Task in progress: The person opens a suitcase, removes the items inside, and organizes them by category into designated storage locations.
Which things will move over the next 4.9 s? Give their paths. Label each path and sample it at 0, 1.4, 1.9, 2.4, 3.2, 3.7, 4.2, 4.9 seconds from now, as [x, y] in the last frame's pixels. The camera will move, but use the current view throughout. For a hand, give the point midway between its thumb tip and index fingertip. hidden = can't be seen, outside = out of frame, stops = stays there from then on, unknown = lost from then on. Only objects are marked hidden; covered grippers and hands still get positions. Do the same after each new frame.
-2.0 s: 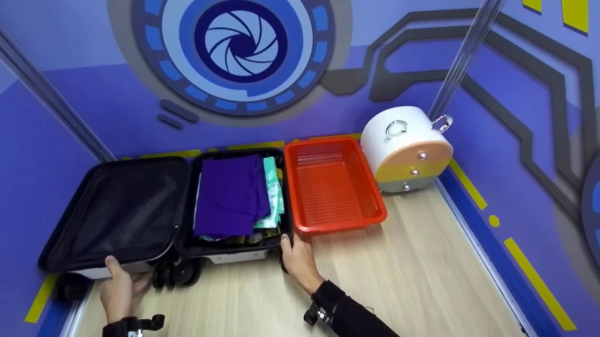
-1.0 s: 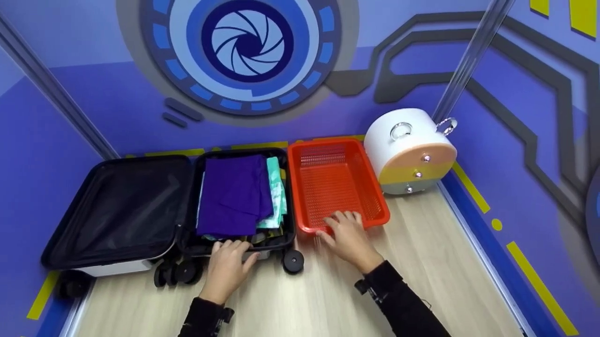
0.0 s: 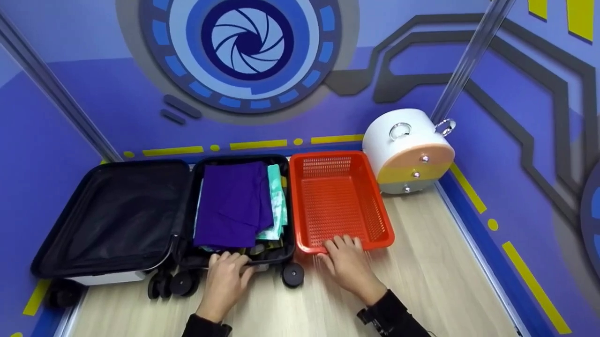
folded purple garment: [232, 204] [234, 204] [236, 204] [247, 201] [330, 186] [336, 204] stops
green and white tie-dye garment: [276, 202] [276, 202] [276, 202] [276, 202] [276, 202] [276, 202] [276, 202] [244, 196]
left hand: [257, 267] [212, 203] [213, 200] [227, 184] [310, 183] [319, 198] [256, 180] [209, 197]
right hand: [325, 253] [268, 194] [265, 193] [276, 186] [350, 173] [354, 194] [309, 184] [273, 192]

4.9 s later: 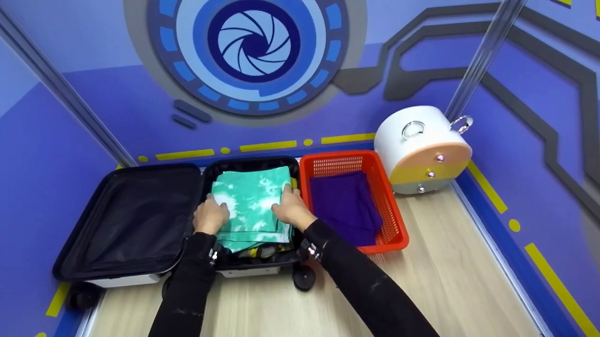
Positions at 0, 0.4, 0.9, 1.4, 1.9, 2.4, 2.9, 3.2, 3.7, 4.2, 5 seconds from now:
green and white tie-dye garment: [250, 207] [249, 206] [252, 195] [294, 181] [341, 190] [344, 204] [348, 201] stops
grey and yellow camouflage garment: [258, 251] [258, 251] [258, 251] [258, 251] [258, 251] [258, 251] [258, 251] [258, 251] [246, 215] [248, 217] [250, 212]
left hand: [220, 200] [225, 206] [226, 179] [272, 171] [322, 188] [328, 208] [275, 191] [232, 198] [225, 212] [221, 214] [224, 194]
right hand: [284, 195] [283, 197] [284, 190] [325, 171] [370, 178] [369, 191] [322, 193] [287, 201] [283, 210] [285, 207] [288, 203]

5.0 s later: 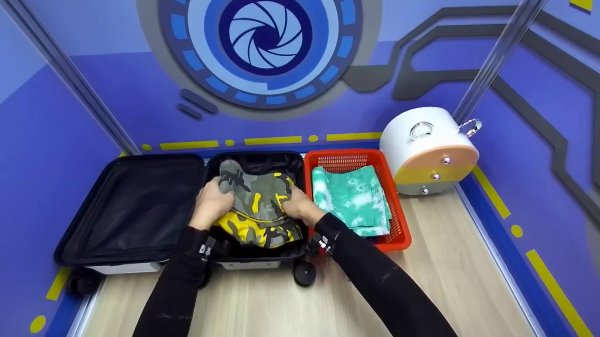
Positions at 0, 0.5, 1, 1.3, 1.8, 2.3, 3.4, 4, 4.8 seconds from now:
red plastic basket: [355, 199] [355, 199] [355, 199] [355, 199] [355, 199] [355, 199] [356, 202] [356, 202] [350, 178]
grey and yellow camouflage garment: [257, 205] [280, 189] [338, 181] [357, 185] [359, 202] [358, 202] [346, 195] stops
left hand: [229, 186] [249, 167] [301, 175] [320, 187] [323, 205] [325, 208] [283, 261] stops
right hand: [291, 198] [307, 183] [361, 167] [381, 174] [383, 189] [378, 189] [344, 253] [343, 252] [339, 221]

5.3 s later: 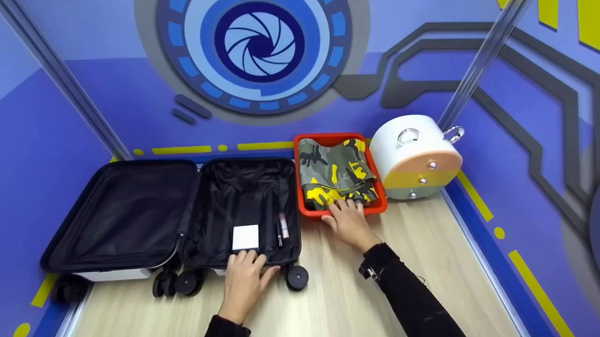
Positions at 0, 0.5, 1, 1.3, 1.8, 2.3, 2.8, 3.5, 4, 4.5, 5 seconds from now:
round white cosmetics organizer with drawers: [416, 158] [416, 158] [416, 158] [416, 158] [411, 158] [410, 158] [418, 169] [430, 187] [434, 205] [434, 224] [430, 240]
right hand: [329, 217] [329, 216] [329, 216] [353, 183] [412, 136] [409, 139] [416, 149] [422, 167] [427, 173] [424, 184] [416, 193]

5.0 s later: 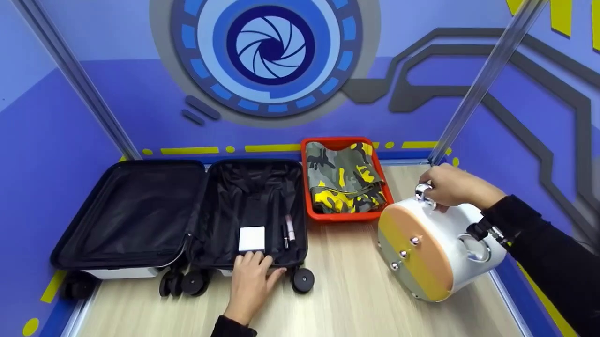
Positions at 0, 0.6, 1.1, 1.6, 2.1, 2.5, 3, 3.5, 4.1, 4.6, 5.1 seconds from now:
round white cosmetics organizer with drawers: [438, 245] [419, 252] [405, 254] [394, 254] stops
left hand: [281, 270] [281, 270] [281, 270] [281, 270] [282, 270] [283, 268] [314, 266] [359, 240] [340, 243] [325, 243] [294, 224]
right hand: [425, 198] [403, 199] [390, 201] [377, 199] [375, 200] [382, 214] [380, 217] [377, 206] [382, 207] stops

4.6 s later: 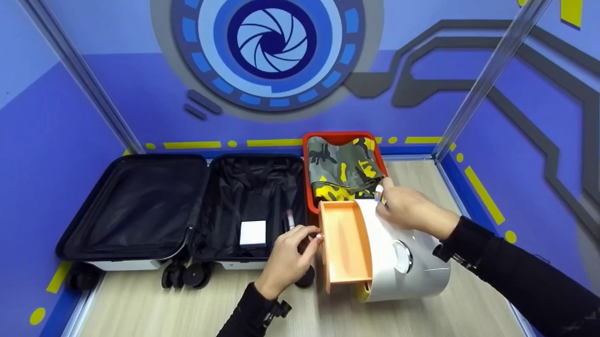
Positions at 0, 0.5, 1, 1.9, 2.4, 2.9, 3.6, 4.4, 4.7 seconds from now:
small white square compact: [253, 232] [253, 232] [253, 232] [259, 232] [270, 204] [331, 203] [355, 236] stops
left hand: [325, 237] [294, 218] [263, 219] [257, 237] [272, 209] [334, 207] [356, 241] [351, 222] [324, 223]

